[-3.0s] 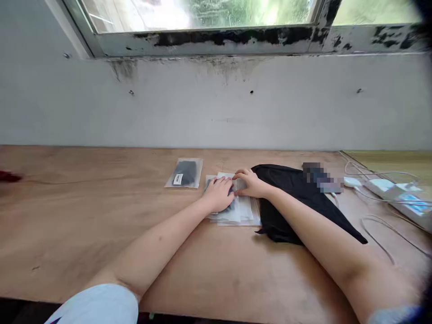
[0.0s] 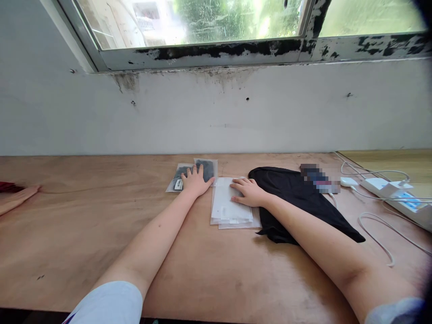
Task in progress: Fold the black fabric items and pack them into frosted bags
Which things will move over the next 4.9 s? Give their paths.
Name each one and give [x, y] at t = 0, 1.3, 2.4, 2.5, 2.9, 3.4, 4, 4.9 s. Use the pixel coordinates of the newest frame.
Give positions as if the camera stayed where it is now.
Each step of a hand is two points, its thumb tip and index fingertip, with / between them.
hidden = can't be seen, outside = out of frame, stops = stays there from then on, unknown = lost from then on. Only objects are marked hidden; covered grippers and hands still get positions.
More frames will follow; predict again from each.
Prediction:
black fabric item: [290, 198] [290, 198] [284, 206] [284, 207] [281, 204] [273, 197] [264, 204] [260, 185]
left hand: [214, 177]/[202, 165] [211, 176]/[197, 169] [231, 205]/[233, 189] [231, 205]/[233, 189] [234, 202]/[237, 194] [243, 214]/[247, 200] [245, 185]/[248, 199] [223, 172]/[228, 158]
right hand: [232, 199]/[229, 186] [232, 201]/[230, 187] [259, 193]/[266, 193] [261, 190]/[267, 190] [263, 173]/[272, 175] [265, 164]/[276, 165] [267, 188]/[257, 169] [306, 152]/[297, 137]

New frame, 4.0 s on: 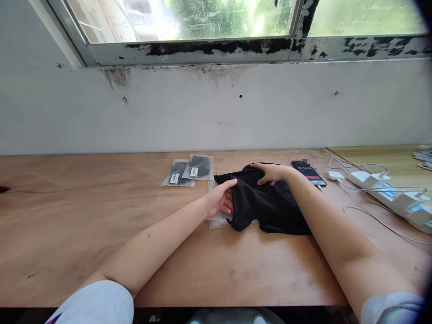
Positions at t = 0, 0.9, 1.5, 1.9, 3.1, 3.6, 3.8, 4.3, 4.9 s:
black fabric item: [257, 198] [250, 177] [226, 196] [230, 193] [232, 180] [231, 188] [225, 195] [233, 194] [223, 201]
left hand: [238, 180]/[241, 194] [215, 166]/[220, 153] [258, 223]/[262, 205] [260, 211]/[258, 215] [242, 201]/[232, 179] [216, 179]/[218, 174] [208, 176]/[214, 172] [230, 198]/[231, 194] [215, 185]/[216, 185]
right hand: [260, 184]/[250, 166] [291, 145]/[284, 132] [232, 175]/[233, 170] [245, 165]/[247, 159] [244, 159]/[241, 159] [238, 170]/[234, 162] [236, 204]/[223, 195] [235, 189]/[241, 183] [222, 211]/[221, 209]

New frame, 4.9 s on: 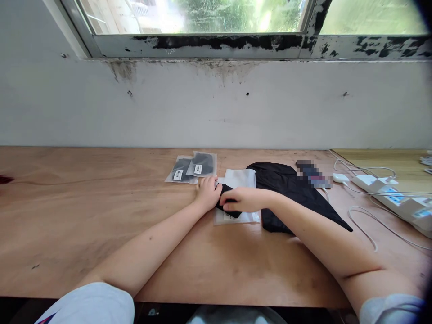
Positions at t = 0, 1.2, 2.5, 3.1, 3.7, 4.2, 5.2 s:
black fabric item: [227, 199] [260, 172] [249, 192] [248, 193] [238, 193] [234, 192] [229, 199]
frosted zip bag: [238, 191] [233, 198] [222, 190] [223, 186] [229, 187] [231, 191] [229, 197]
left hand: [219, 183]/[220, 183] [232, 193]/[227, 200] [229, 186]/[231, 191] [238, 195]/[239, 199] [241, 195]/[241, 200] [240, 201]/[239, 177] [247, 199]/[241, 182]
right hand: [226, 209]/[225, 208] [260, 171]/[256, 169] [245, 187]/[239, 183] [237, 181]/[236, 182] [233, 193]/[230, 184] [233, 186]/[228, 182] unknown

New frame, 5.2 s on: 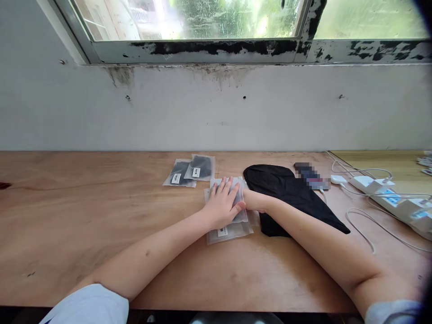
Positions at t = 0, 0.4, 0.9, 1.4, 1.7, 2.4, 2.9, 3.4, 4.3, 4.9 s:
black fabric item: [227, 202] [219, 210] [219, 211] [219, 211] [219, 212] stops
frosted zip bag: [227, 201] [218, 208] [218, 209] [219, 210] [219, 210] stops
left hand: [244, 203]/[239, 184] [234, 194]/[230, 185] [231, 196]/[232, 188] [233, 202]/[233, 189] [233, 202]/[233, 189] [232, 200]/[234, 188] [231, 200]/[234, 189] [226, 194]/[229, 187] [226, 199]/[227, 189] [226, 199]/[228, 190]

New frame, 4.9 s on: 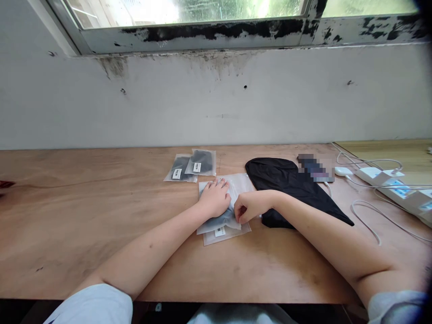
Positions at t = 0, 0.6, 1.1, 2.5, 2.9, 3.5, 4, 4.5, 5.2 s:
black fabric item: [221, 210] [224, 210] [224, 210] [228, 165] [230, 173] [229, 167] [231, 162] [230, 164] [234, 158]
frosted zip bag: [220, 208] [224, 209] [223, 208] [228, 166] [230, 173] [229, 168] [231, 162] [231, 164] [235, 158]
left hand: [228, 194]/[230, 184] [230, 192]/[233, 188] [230, 191]/[233, 189] [227, 182]/[231, 168] [228, 187]/[225, 169] [204, 169]/[194, 161] [203, 168]/[191, 162] [203, 170]/[193, 164] [203, 170]/[196, 162]
right hand: [243, 220]/[242, 222] [233, 190]/[238, 194] [234, 193]/[233, 193] [234, 194]/[234, 184] [232, 190]/[236, 177] [240, 175]/[240, 172] [241, 167]/[239, 162] [238, 174]/[237, 168] [242, 167]/[243, 157]

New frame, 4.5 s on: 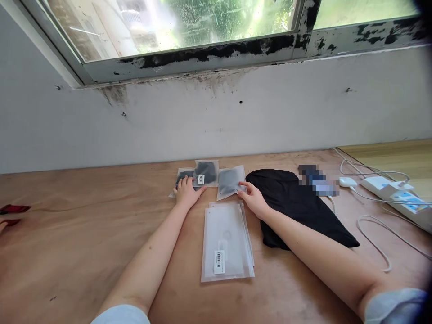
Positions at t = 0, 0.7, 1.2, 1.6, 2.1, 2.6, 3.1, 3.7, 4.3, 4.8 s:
frosted zip bag: [231, 182] [222, 176] [222, 181] [226, 184] [224, 186] [225, 203] stops
stack of empty frosted bags: [227, 241] [227, 241] [227, 241] [227, 241] [227, 241] [227, 247] [232, 249] [229, 256] [229, 305] [229, 305]
black fabric item: [291, 204] [291, 204] [291, 204] [291, 204] [291, 204] [288, 210] [287, 209] [284, 212] [280, 225] [262, 224]
left hand: [204, 186]/[194, 180] [204, 187]/[197, 178] [204, 185]/[198, 177] [219, 198]/[224, 186] [214, 192]/[220, 191] [234, 220]/[236, 212] [257, 241]/[253, 215] [248, 227]/[246, 207] [242, 217]/[245, 212] [228, 195]/[237, 204]
right hand: [239, 192]/[238, 184] [242, 186]/[243, 175] [240, 192]/[234, 183] [242, 193]/[234, 186] [241, 195]/[232, 188] [251, 187]/[254, 185] [254, 190]/[261, 192] [259, 192]/[259, 192] [252, 192]/[256, 192] [257, 193]/[255, 181]

